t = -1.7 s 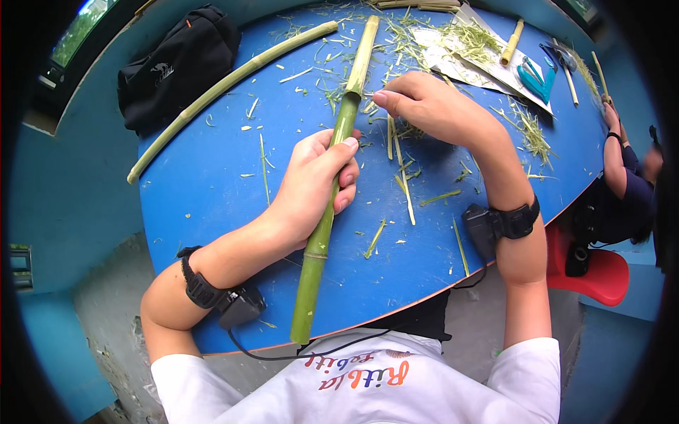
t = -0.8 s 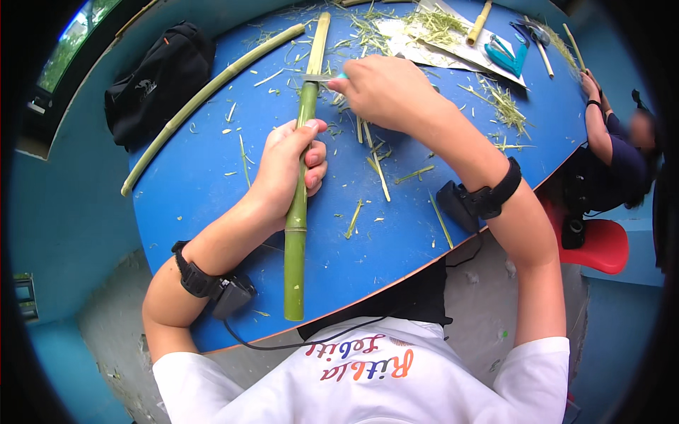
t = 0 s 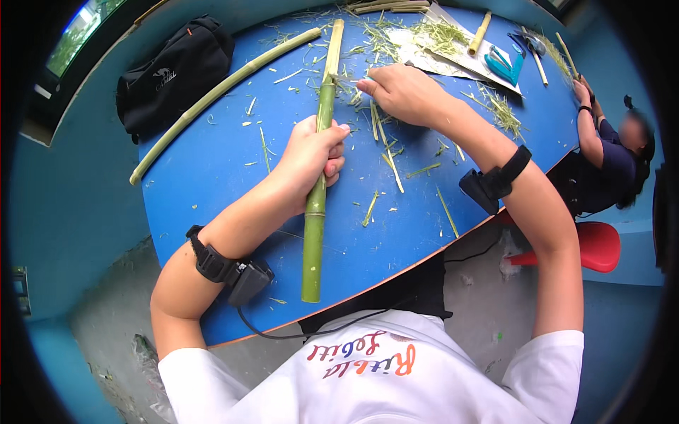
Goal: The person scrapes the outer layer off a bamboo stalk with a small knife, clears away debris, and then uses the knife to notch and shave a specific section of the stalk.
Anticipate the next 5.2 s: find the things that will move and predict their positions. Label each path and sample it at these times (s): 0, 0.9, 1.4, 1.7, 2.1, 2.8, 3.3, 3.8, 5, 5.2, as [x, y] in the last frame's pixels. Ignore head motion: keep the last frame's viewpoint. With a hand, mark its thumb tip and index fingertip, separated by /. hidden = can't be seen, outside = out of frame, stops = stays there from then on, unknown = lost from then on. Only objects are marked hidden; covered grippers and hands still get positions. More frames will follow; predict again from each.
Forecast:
partly scraped green bamboo stalk: [319, 161] [305, 148] [313, 155] [333, 167] [331, 172] [333, 180] [334, 178] [327, 169] [319, 169] [318, 169]
small knife with teal handle: [361, 82] [321, 82] [334, 89] [375, 29] [367, 98] [372, 63] [376, 102] [355, 89] [364, 84] [364, 94]
left hand: [353, 130]/[340, 134] [329, 124]/[318, 123] [339, 133]/[332, 127] [364, 157]/[355, 144] [363, 156]/[354, 147] [363, 164]/[354, 153] [361, 163]/[355, 155] [357, 160]/[351, 152] unknown
right hand: [360, 89]/[379, 95] [323, 91]/[348, 91] [335, 94]/[359, 100] [374, 41]/[394, 54] [366, 100]/[388, 109] [368, 76]/[393, 87] [373, 109]/[397, 115] [355, 93]/[384, 100] [361, 92]/[381, 101] [363, 97]/[383, 108]

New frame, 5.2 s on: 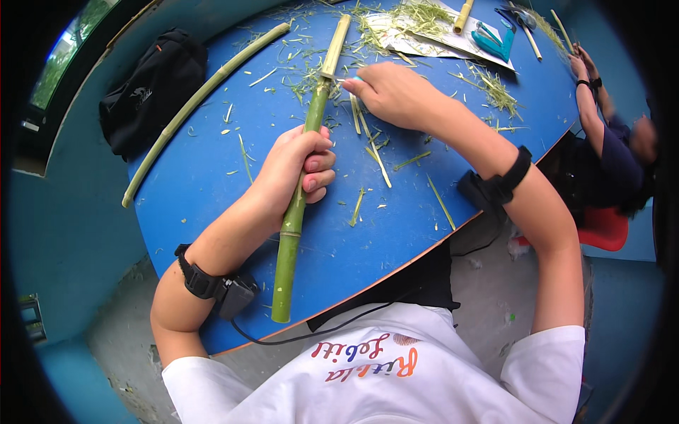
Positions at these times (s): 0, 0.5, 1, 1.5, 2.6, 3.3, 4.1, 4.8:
partly scraped green bamboo stalk: [304, 164] [301, 162] [301, 162] [304, 165] [302, 161] [328, 163] [335, 168] [279, 142]
small knife with teal handle: [348, 81] [340, 84] [359, 97] [354, 77] [336, 56] [360, 69] [364, 34] [344, 65]
left hand: [333, 141]/[329, 139] [328, 141]/[325, 137] [329, 141]/[326, 135] [331, 141]/[331, 135] [329, 140]/[325, 135] [339, 126]/[348, 139] [341, 135]/[354, 148] [292, 100]/[304, 99]
right hand: [347, 84]/[370, 94] [340, 90]/[363, 94] [356, 102]/[384, 109] [355, 76]/[381, 85] [333, 59]/[357, 67] [356, 71]/[383, 79] [359, 37]/[385, 47] [337, 65]/[366, 79]

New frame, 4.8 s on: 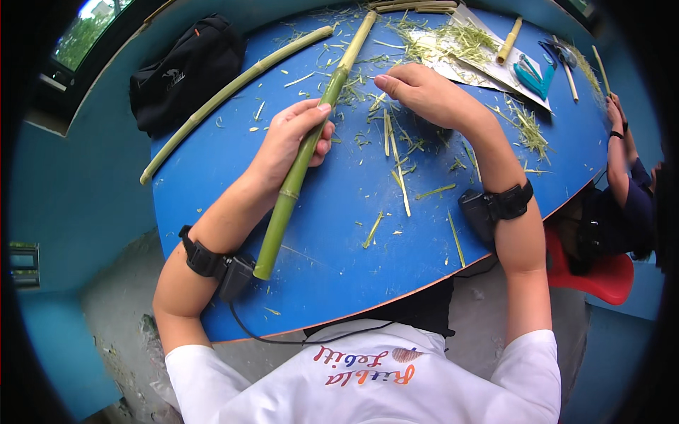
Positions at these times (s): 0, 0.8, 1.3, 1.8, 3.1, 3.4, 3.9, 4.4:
partly scraped green bamboo stalk: [308, 146] [294, 158] [169, 80] [257, 139] [325, 186] [322, 183] [317, 184] [314, 183]
small knife with teal handle: [382, 79] [361, 79] [365, 61] [371, 56] [357, 113] [371, 68] [352, 113] [362, 106]
left hand: [327, 107]/[338, 107] [288, 155]/[313, 123] [169, 84]/[185, 64] [226, 27]/[247, 52] [333, 180]/[324, 163] [332, 171]/[322, 160] [327, 174]/[309, 175] [325, 167]/[302, 172]
right hand: [376, 79]/[402, 96] [358, 84]/[380, 93] [363, 66]/[382, 82] [369, 58]/[391, 76] [355, 119]/[387, 122] [367, 73]/[394, 81] [352, 119]/[386, 118] [361, 114]/[397, 112]

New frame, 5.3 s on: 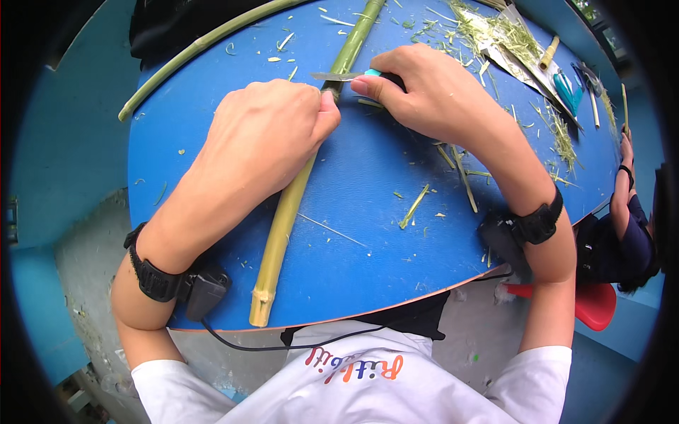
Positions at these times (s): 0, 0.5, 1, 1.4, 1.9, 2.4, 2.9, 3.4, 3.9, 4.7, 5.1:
partly scraped green bamboo stalk: [313, 138] [306, 128] [309, 131] [301, 129] [307, 130] [313, 133] [312, 129] [310, 130] [316, 145] [314, 142] [308, 141]
small knife with teal handle: [361, 75] [386, 40] [366, 73] [351, 65] [396, 41] [368, 78] [359, 62] [367, 77] [379, 61] [373, 74] [362, 63]
left hand: [331, 102]/[297, 119] [321, 103]/[289, 123] [327, 106]/[290, 127] [323, 102]/[286, 126] [323, 109]/[286, 129] [332, 109]/[296, 125] [330, 107]/[296, 125] [332, 108]/[294, 122] [338, 106]/[296, 123] [336, 109]/[295, 127] [326, 106]/[290, 131]
right hand: [363, 86]/[395, 91] [382, 45]/[413, 57] [365, 81]/[400, 89] [353, 69]/[380, 75] [395, 44]/[423, 55] [367, 84]/[397, 92] [360, 69]/[391, 77] [369, 87]/[403, 88] [381, 60]/[412, 73] [374, 78]/[409, 90] [364, 68]/[391, 74]

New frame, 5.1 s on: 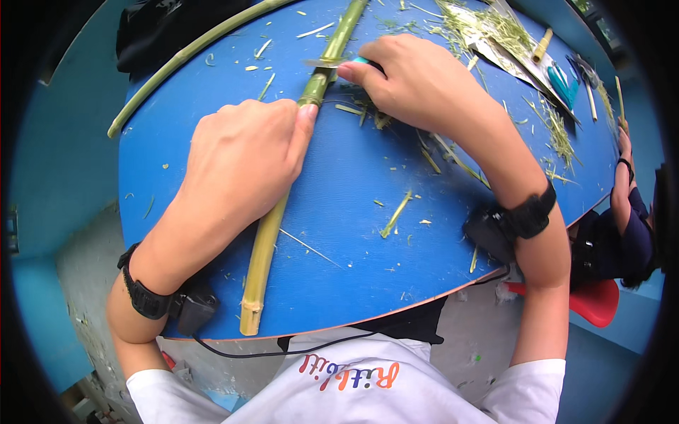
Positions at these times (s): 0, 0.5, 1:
small knife with teal handle: [349, 63] [340, 77] [357, 63]
left hand: [313, 110]/[277, 137] [314, 110]/[274, 135] [328, 115]/[285, 137]
right hand: [351, 68]/[380, 72] [344, 80]/[380, 84] [360, 63]/[396, 71]

